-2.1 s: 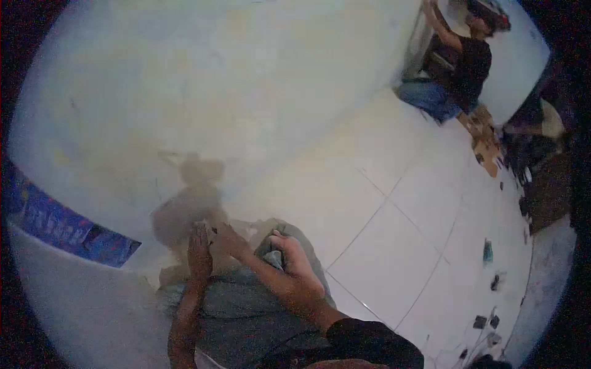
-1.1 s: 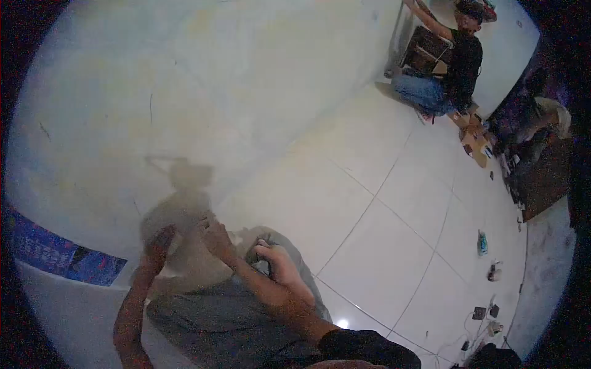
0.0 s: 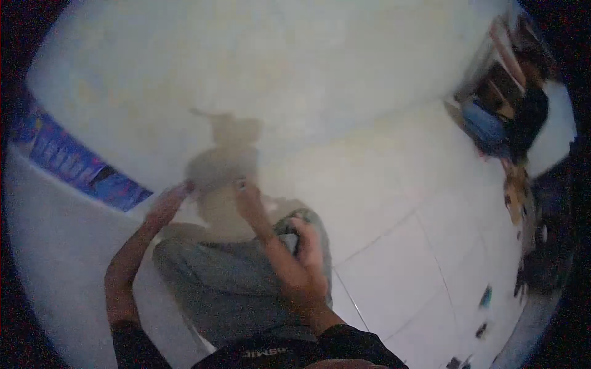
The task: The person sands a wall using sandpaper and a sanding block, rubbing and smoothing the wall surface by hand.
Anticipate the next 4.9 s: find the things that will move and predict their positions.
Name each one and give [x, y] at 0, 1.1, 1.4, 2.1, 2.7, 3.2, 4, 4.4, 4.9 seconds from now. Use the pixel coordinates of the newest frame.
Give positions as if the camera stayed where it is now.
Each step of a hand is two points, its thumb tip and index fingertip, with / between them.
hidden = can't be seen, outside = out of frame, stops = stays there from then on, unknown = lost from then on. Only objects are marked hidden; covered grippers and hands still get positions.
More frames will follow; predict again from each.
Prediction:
reddish-brown sandpaper sheet: [186, 192] [202, 191] [234, 175] [194, 197] [234, 171] [200, 190] [205, 191] [199, 195] [230, 175]
left hand: [186, 193]/[192, 180] [193, 195]/[204, 182] [233, 181]/[243, 164] [188, 202]/[197, 190] [235, 181]/[245, 166] [192, 197]/[202, 182] [200, 195]/[208, 181] [193, 201]/[199, 187] [234, 184]/[237, 173]
right hand: [239, 194]/[241, 184] [235, 187]/[240, 178] [237, 186]/[240, 178] [229, 190]/[232, 182] [238, 185]/[235, 167] [232, 195]/[232, 178] stops

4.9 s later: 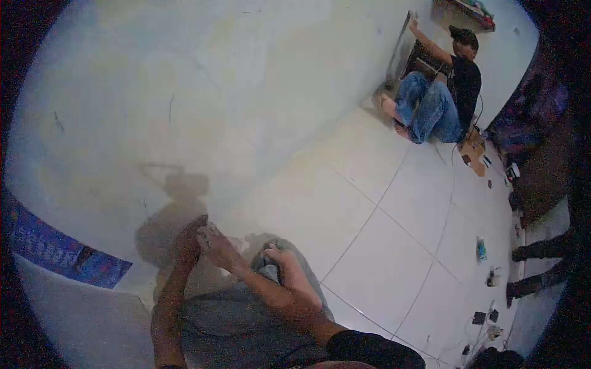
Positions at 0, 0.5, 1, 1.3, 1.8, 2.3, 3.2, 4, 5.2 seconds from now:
reddish-brown sandpaper sheet: [198, 227] [160, 257] [198, 219] [171, 250] [167, 240] [174, 234] [206, 209] [150, 245] [168, 243]
left hand: [204, 235]/[203, 223] [159, 264]/[161, 248] [197, 230]/[201, 209] [166, 251]/[170, 238] [165, 248]/[168, 231] [171, 238]/[175, 222] [201, 215]/[204, 196] [147, 258]/[153, 236] [165, 249]/[170, 230]
right hand: [205, 244]/[200, 227] [204, 251]/[199, 236] [200, 248]/[198, 237] [199, 248]/[198, 238] [191, 244]/[187, 232] [187, 222]/[189, 203] [227, 224]/[232, 206] [217, 216]/[217, 213] [233, 202]/[228, 198]

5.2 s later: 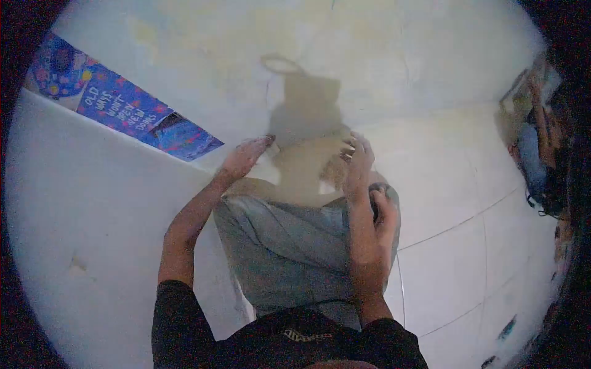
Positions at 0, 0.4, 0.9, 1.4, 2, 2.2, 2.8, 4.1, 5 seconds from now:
reddish-brown sandpaper sheet: [264, 147] [337, 132] [301, 137] [300, 140] [322, 138] [277, 151] [337, 135] [320, 143] [329, 138]
left hand: [258, 152]/[273, 135] [333, 136]/[342, 119] [297, 141]/[308, 124] [292, 141]/[305, 127] [316, 143]/[325, 124] [269, 154]/[285, 138] [336, 141]/[344, 123] [319, 144]/[327, 128] [324, 141]/[336, 126]
right hand: [353, 137]/[348, 131] [355, 138]/[350, 132] [352, 132]/[348, 127] [347, 135]/[346, 128] [364, 137]/[362, 133] stops

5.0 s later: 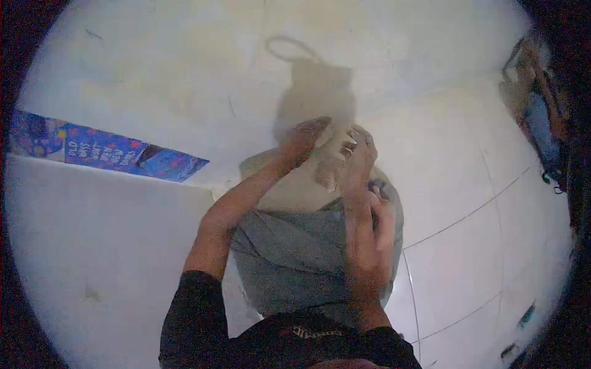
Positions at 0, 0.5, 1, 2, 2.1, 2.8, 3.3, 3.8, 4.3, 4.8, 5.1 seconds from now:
reddish-brown sandpaper sheet: [321, 133] [289, 146] [272, 153] [275, 163] [279, 163] [278, 176] [282, 175] [276, 182] [276, 190] [346, 164] [281, 143]
left hand: [316, 136]/[326, 118] [280, 150]/[291, 131] [264, 161]/[274, 141] [277, 174]/[284, 158] [278, 177]/[283, 162] [279, 175]/[284, 164] [276, 171]/[281, 162] [269, 169]/[275, 160] [273, 172]/[275, 164] [262, 161]/[267, 155] [267, 155]/[269, 156]
right hand: [356, 130]/[352, 123] [356, 127]/[352, 119] [354, 130]/[351, 123] [333, 136]/[328, 131] [328, 140]/[324, 134] [310, 147]/[309, 143] [304, 149]/[306, 146] [308, 170]/[308, 163] [335, 195]/[332, 184] [334, 180]/[328, 165] [365, 199]/[354, 179]

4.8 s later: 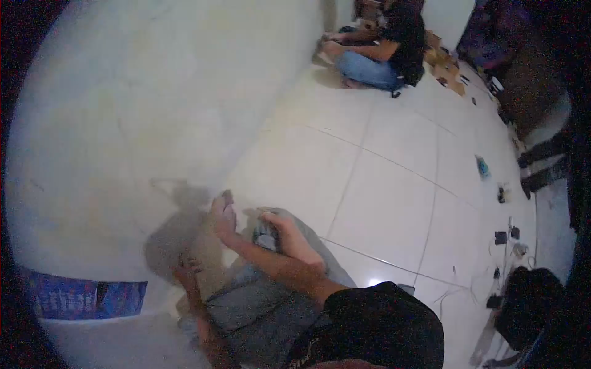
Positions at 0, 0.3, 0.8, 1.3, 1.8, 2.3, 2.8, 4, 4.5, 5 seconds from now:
reddish-brown sandpaper sheet: [227, 203] [179, 219] [173, 218] [182, 212] [191, 212] [176, 215] stops
right hand: [226, 217]/[218, 214] [249, 209]/[237, 207] [249, 209]/[241, 213] [255, 212]/[243, 216] [251, 213]/[242, 215] [249, 212]/[241, 214] [249, 218]/[244, 221] [255, 212]/[245, 216] stops

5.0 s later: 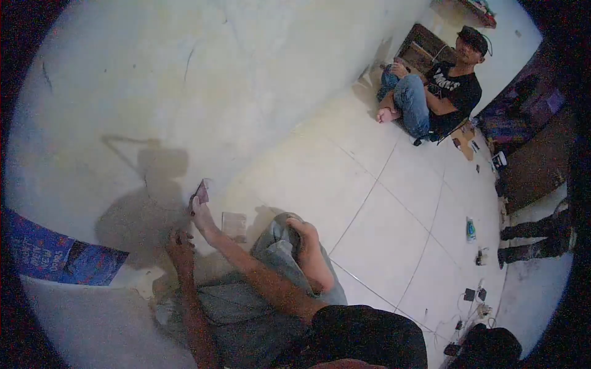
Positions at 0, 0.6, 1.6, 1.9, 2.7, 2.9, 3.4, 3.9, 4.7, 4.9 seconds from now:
reddish-brown sandpaper sheet: [200, 194] [202, 194] [202, 194] [203, 194] [200, 197] [205, 194] [207, 194] [207, 195] [234, 233] [296, 265]
right hand: [292, 216]/[278, 216] [288, 225]/[280, 224] [288, 226]/[284, 221] [296, 215]/[283, 219] [296, 209]/[283, 209] [297, 210]/[285, 210] [299, 211]/[290, 213] [301, 210]/[290, 212] [312, 231]/[293, 214] [323, 255]/[319, 225]

